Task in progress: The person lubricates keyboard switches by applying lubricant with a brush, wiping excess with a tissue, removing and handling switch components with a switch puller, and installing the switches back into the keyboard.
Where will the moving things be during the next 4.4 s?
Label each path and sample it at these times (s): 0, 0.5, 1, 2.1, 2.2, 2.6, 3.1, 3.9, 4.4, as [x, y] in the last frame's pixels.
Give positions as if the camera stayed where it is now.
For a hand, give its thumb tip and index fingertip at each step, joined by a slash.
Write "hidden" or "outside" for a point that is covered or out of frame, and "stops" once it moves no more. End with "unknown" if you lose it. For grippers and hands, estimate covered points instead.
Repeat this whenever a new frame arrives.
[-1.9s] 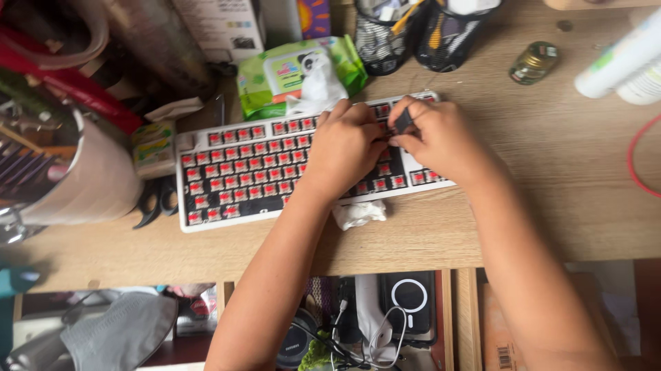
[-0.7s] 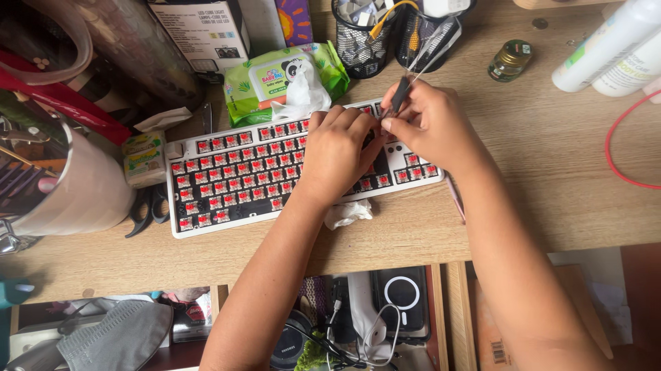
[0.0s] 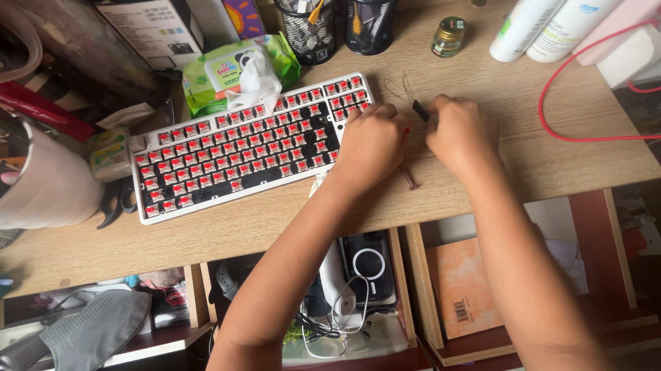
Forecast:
thin pink brush: [409, 177] [409, 177] hidden [476, 67] [473, 69] [475, 65] [475, 68] [474, 70] [469, 74]
red keyboard switch: [407, 131] [400, 124] [393, 100] [409, 101] [410, 101] [410, 99] [404, 101] stops
left hand: [397, 136]/[403, 129] [395, 128]/[396, 118] [400, 108]/[401, 87] [409, 106]/[406, 95] [404, 101]/[406, 95] [404, 98]/[406, 94] [402, 89]/[406, 96] [406, 108]/[411, 95] [405, 109]/[412, 98]
right hand: [435, 121]/[433, 111] [412, 161]/[421, 155] [414, 147]/[422, 132] [437, 81]/[449, 76] [432, 81]/[443, 73] [432, 81]/[444, 73] [427, 81]/[437, 75] [439, 74]/[450, 68] [437, 83]/[446, 77]

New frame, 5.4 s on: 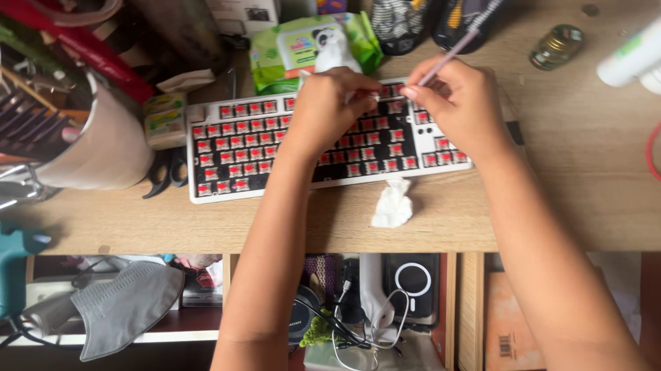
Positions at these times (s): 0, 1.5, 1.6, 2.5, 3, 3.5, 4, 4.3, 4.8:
thin pink brush: [442, 64] [437, 73] [442, 72] [426, 90] [426, 82] [424, 74] stops
red keyboard switch: [374, 96] [387, 106] [389, 105] hidden hidden hidden hidden hidden hidden
left hand: [375, 102]/[378, 83] [388, 113]/[388, 101] [389, 112]/[389, 100] [386, 114]/[391, 100] [388, 117]/[390, 95] [389, 118]/[392, 100] [389, 116]/[392, 100] [389, 116]/[391, 101] [382, 116]/[385, 100]
right hand: [405, 89]/[408, 82] [410, 97]/[411, 94] [411, 92]/[413, 89] [406, 116]/[407, 115] [404, 109]/[409, 108] [400, 103]/[409, 103] [405, 93]/[408, 90] [405, 96]/[411, 96] [405, 97]/[408, 98]

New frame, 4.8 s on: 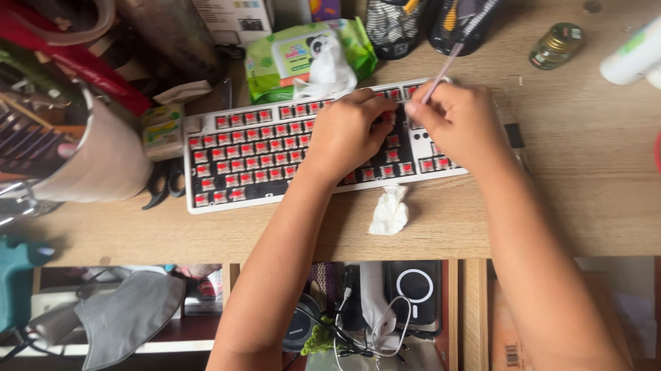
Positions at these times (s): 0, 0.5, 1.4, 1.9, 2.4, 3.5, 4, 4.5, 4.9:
thin pink brush: [435, 83] [434, 86] [431, 79] [461, 61] [462, 64] [446, 72] stops
red keyboard switch: hidden [379, 105] [389, 98] [395, 94] [405, 95] [399, 119] [403, 126] hidden hidden
left hand: [388, 125]/[392, 109] [376, 109]/[381, 95] [379, 112]/[371, 100] [389, 104]/[395, 82] [398, 99]/[405, 82] [396, 127]/[397, 116] [397, 133]/[396, 124] [400, 126]/[397, 119] [392, 118]/[388, 118]
right hand: [411, 106]/[415, 106] [401, 104]/[404, 102] [408, 99]/[409, 100] [433, 77]/[428, 94] [433, 83]/[428, 87] [418, 94]/[416, 87] stops

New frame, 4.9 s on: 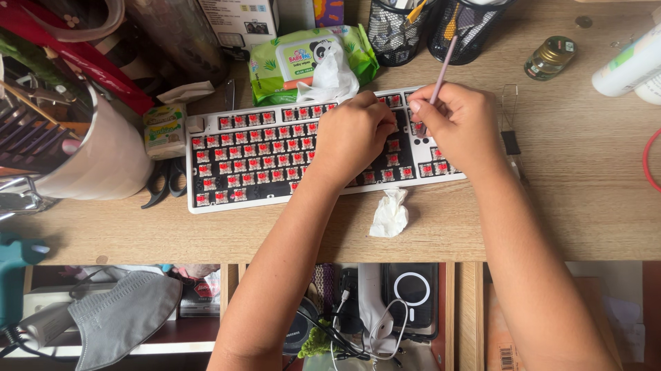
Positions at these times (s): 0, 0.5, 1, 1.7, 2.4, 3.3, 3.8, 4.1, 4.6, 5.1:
black wire switch puller: [510, 142] [510, 142] [510, 142] [510, 142] [533, 142] [481, 93] [413, 124] [408, 129] stops
thin pink brush: [439, 82] [452, 73] [449, 77] [441, 76] [502, 170] stops
left hand: [390, 124]/[386, 123] [395, 127]/[392, 125] [400, 131]/[390, 127] [401, 131]/[396, 128] [529, 157]/[524, 150] [400, 132]/[403, 122] [387, 148]/[385, 138] [387, 153]/[382, 144] [393, 151]/[384, 145] [396, 152]/[384, 143]
right hand: [413, 103]/[411, 97] [423, 93]/[418, 91] [416, 99]/[414, 94] [415, 109]/[427, 68] [539, 163]/[553, 152] [458, 125]/[462, 95] [404, 144]/[407, 126] [399, 147]/[400, 127] stops

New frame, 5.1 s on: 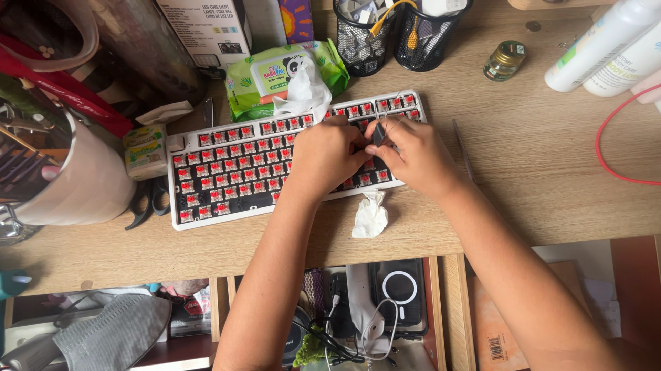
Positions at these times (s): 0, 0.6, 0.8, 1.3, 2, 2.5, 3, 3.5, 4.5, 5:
black wire switch puller: [378, 134] [375, 134] [373, 135] [379, 132] [422, 113] [510, 138] [516, 139] [522, 141] stops
thin pink brush: [463, 150] [463, 150] [463, 150] [463, 150] [463, 150] [463, 150] [463, 150] [463, 150] [477, 179] [507, 151]
red keyboard switch: hidden hidden hidden hidden [385, 140] [463, 125] [480, 118] [484, 113] [479, 113] [478, 110]
left hand: [371, 154]/[359, 147] [369, 155]/[355, 147] [369, 156]/[356, 147] [371, 156]/[358, 147] [387, 151]/[380, 137] [475, 128]/[466, 122] [495, 119]/[491, 102] [498, 115]/[495, 109] stops
right hand: [369, 148]/[373, 134] [367, 148]/[370, 133] [367, 148]/[371, 134] [367, 148]/[374, 135] [389, 132]/[391, 117] [478, 152]/[477, 152] [490, 155]/[495, 154] [479, 148]/[487, 151] [475, 165]/[481, 160] [472, 178]/[481, 168]

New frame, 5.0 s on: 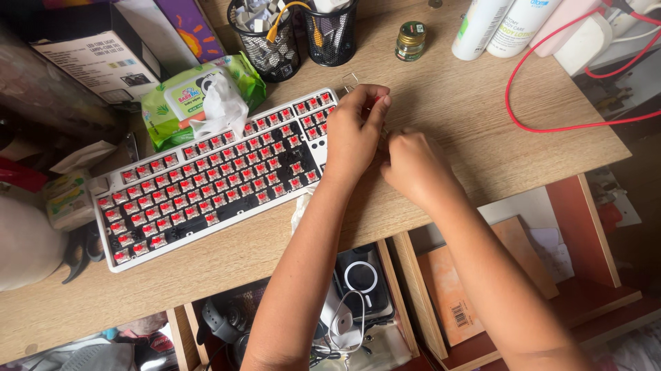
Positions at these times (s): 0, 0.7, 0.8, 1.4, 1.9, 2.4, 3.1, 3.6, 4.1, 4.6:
thin pink brush: [406, 134] [433, 77] [430, 77] [444, 72] [448, 71] [440, 71] [433, 80] [461, 71] [378, 93] [292, 122]
red keyboard switch: [371, 100] [370, 96] [373, 95] [381, 98] [383, 101] [394, 111] [395, 112] [389, 104] [307, 116] [257, 149]
left hand: [386, 99]/[384, 93] [363, 89]/[370, 87] [364, 89]/[372, 89] [372, 92]/[379, 93] [378, 97]/[386, 99] [391, 106]/[380, 85] [391, 108]/[376, 87] [377, 96]/[387, 98] [302, 115]/[298, 109] [259, 156]/[252, 138]
right hand: [388, 164]/[395, 153] [395, 90]/[404, 80] [388, 94]/[395, 85] [398, 90]/[408, 82] [404, 79]/[412, 85] [406, 77]/[413, 85] [413, 74]/[419, 82] [431, 73]/[436, 77] [344, 109]/[339, 106] [281, 150]/[280, 145]

